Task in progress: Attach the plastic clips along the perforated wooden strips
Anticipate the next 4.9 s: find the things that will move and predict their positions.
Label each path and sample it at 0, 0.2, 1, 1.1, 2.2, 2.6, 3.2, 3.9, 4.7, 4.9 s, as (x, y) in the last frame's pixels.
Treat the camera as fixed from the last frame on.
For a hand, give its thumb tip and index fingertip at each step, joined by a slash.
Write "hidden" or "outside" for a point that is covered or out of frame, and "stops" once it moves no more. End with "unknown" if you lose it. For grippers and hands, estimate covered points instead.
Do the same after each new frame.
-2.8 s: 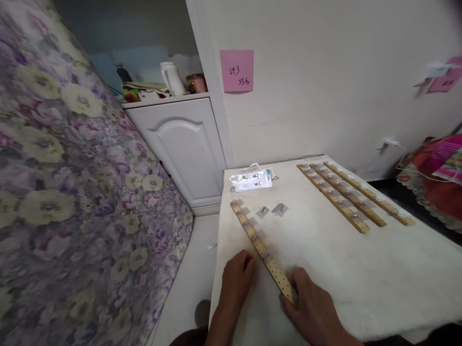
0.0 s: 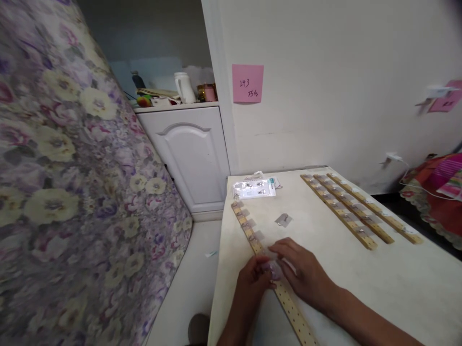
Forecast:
left hand: (274, 273)/(271, 261) (272, 276)/(269, 263) (273, 281)/(272, 275) (272, 280)/(272, 275) (274, 282)/(272, 277) (274, 282)/(272, 278) (275, 281)/(272, 279) (275, 282)/(271, 281) (270, 281)/(266, 285) (268, 279)/(266, 285)
right hand: (281, 261)/(267, 254) (288, 259)/(283, 254) (284, 267)/(280, 269) (284, 268)/(279, 269) (284, 270)/(280, 268) (282, 272)/(280, 268) (282, 272)/(281, 269) (283, 273)/(282, 270) (299, 226)/(297, 226) (290, 219)/(291, 216)

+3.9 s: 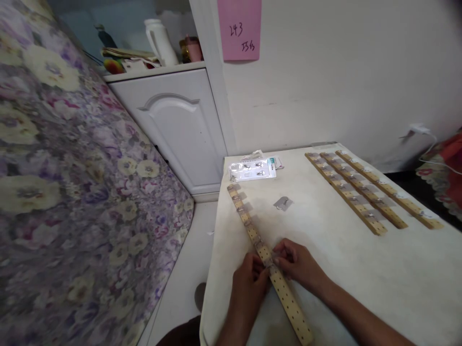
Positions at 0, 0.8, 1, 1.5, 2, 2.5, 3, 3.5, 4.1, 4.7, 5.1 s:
clear plastic clip: (284, 203) (284, 203) (284, 202) (297, 209) (286, 248) (278, 272) (281, 277) (285, 284) (285, 290) stops
left hand: (268, 269)/(265, 268) (263, 269)/(259, 272) (260, 267)/(259, 272) (258, 263)/(257, 267) (276, 267)/(273, 263) (271, 265)/(271, 260) (279, 273)/(278, 266) (274, 295)/(273, 288) (280, 302)/(280, 290) stops
right hand: (277, 259)/(277, 257) (298, 211)/(296, 210) (289, 202)/(289, 200) (301, 206)/(304, 208) (298, 251)/(295, 244) (292, 274)/(286, 274) (284, 281)/(284, 268) (292, 283)/(292, 272) (295, 284)/(294, 277) stops

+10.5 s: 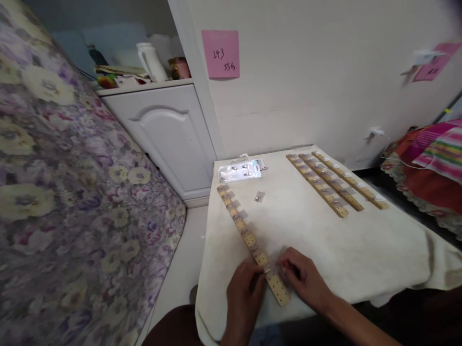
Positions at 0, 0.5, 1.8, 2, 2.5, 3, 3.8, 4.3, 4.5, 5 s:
clear plastic clip: (259, 196) (259, 196) (297, 237) (302, 272) (289, 297) (287, 296) stops
left hand: (263, 275)/(266, 274) (263, 275)/(265, 273) (254, 270)/(258, 269) (255, 281)/(256, 276) (286, 315)/(279, 295) (283, 311)/(279, 292) stops
right hand: (283, 267)/(279, 270) (284, 249)/(280, 248) (302, 232)/(298, 226) (308, 264)/(304, 253) (295, 290)/(288, 275) (294, 290)/(286, 280) (295, 288)/(288, 278) (293, 288)/(288, 278) (290, 289)/(286, 279) (288, 288)/(288, 281)

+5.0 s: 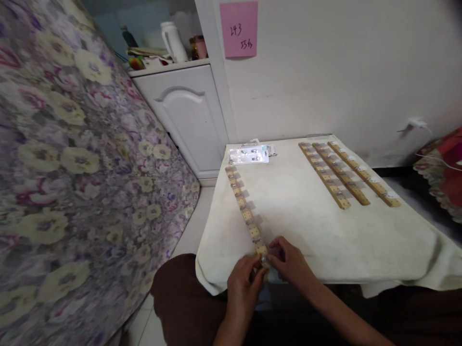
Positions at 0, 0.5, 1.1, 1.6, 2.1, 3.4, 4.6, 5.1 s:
left hand: (263, 269)/(263, 257) (262, 269)/(263, 259) (262, 271)/(261, 259) (262, 272)/(263, 262) (264, 268)/(264, 264) (267, 289)/(265, 269) (256, 258)/(257, 250) (257, 245)/(262, 252)
right hand: (270, 257)/(272, 251) (269, 257)/(271, 250) (271, 256)/(271, 249) (270, 257)/(271, 250) (269, 258)/(272, 250) (281, 283)/(273, 266) (283, 265)/(277, 259) (279, 260)/(276, 260)

